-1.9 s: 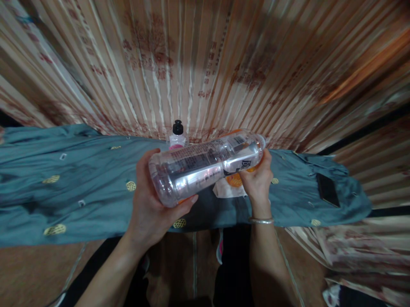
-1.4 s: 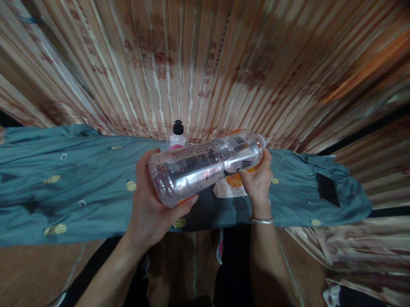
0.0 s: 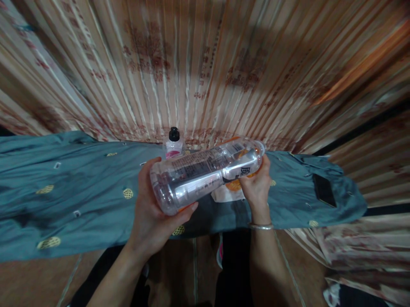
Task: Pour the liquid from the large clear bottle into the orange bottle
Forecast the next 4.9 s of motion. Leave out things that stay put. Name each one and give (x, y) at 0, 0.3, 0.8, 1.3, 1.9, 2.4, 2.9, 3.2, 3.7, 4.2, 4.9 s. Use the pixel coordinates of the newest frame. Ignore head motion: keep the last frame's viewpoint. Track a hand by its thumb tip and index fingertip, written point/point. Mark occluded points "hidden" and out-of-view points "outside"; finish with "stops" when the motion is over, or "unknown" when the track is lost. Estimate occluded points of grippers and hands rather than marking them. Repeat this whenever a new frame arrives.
left hand: (195, 200)/(163, 159) (196, 200)/(164, 160) (194, 200)/(165, 160) (196, 201)/(165, 160) (196, 202)/(166, 160) (195, 202)/(168, 162) (200, 201)/(171, 162) (201, 203)/(173, 160) (200, 203)/(170, 163) (199, 201)/(167, 163) (200, 200)/(166, 164)

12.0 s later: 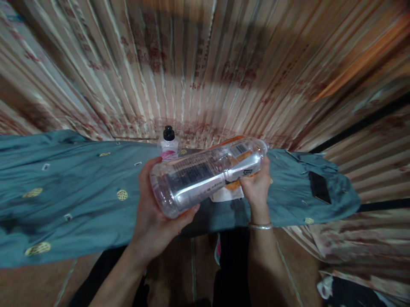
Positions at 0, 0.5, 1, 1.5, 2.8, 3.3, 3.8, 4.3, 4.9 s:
large clear bottle with silver label: (206, 174) (201, 174) (201, 175) (201, 175) (198, 174) (197, 174) stops
left hand: (194, 200)/(164, 158) (190, 199)/(161, 157) (189, 200)/(159, 156) (190, 201)/(159, 160) (186, 199)/(155, 159) (185, 198)/(156, 159) (182, 199)/(153, 158) stops

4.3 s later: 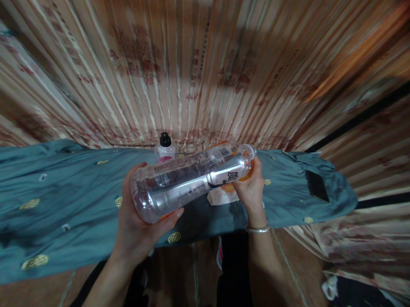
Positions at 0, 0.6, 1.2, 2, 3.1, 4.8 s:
left hand: (180, 205)/(149, 165) (180, 204)/(148, 165) (183, 203)/(146, 162) (184, 205)/(145, 162) (182, 209)/(152, 169) (174, 201)/(158, 173)

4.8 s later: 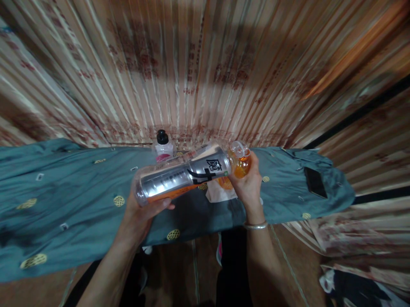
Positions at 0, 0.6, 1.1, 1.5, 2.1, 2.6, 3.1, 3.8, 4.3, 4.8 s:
large clear bottle with silver label: (187, 173) (186, 174) (184, 175) (184, 175) (183, 174) (183, 175) (182, 175) (182, 175) (182, 174) (178, 176)
left hand: (172, 199)/(155, 171) (173, 203)/(145, 167) (173, 203)/(140, 163) (176, 202)/(139, 158) (174, 205)/(137, 159) (173, 204)/(136, 158) (171, 205)/(135, 159) (172, 204)/(139, 162) (171, 204)/(134, 159) (167, 202)/(131, 155)

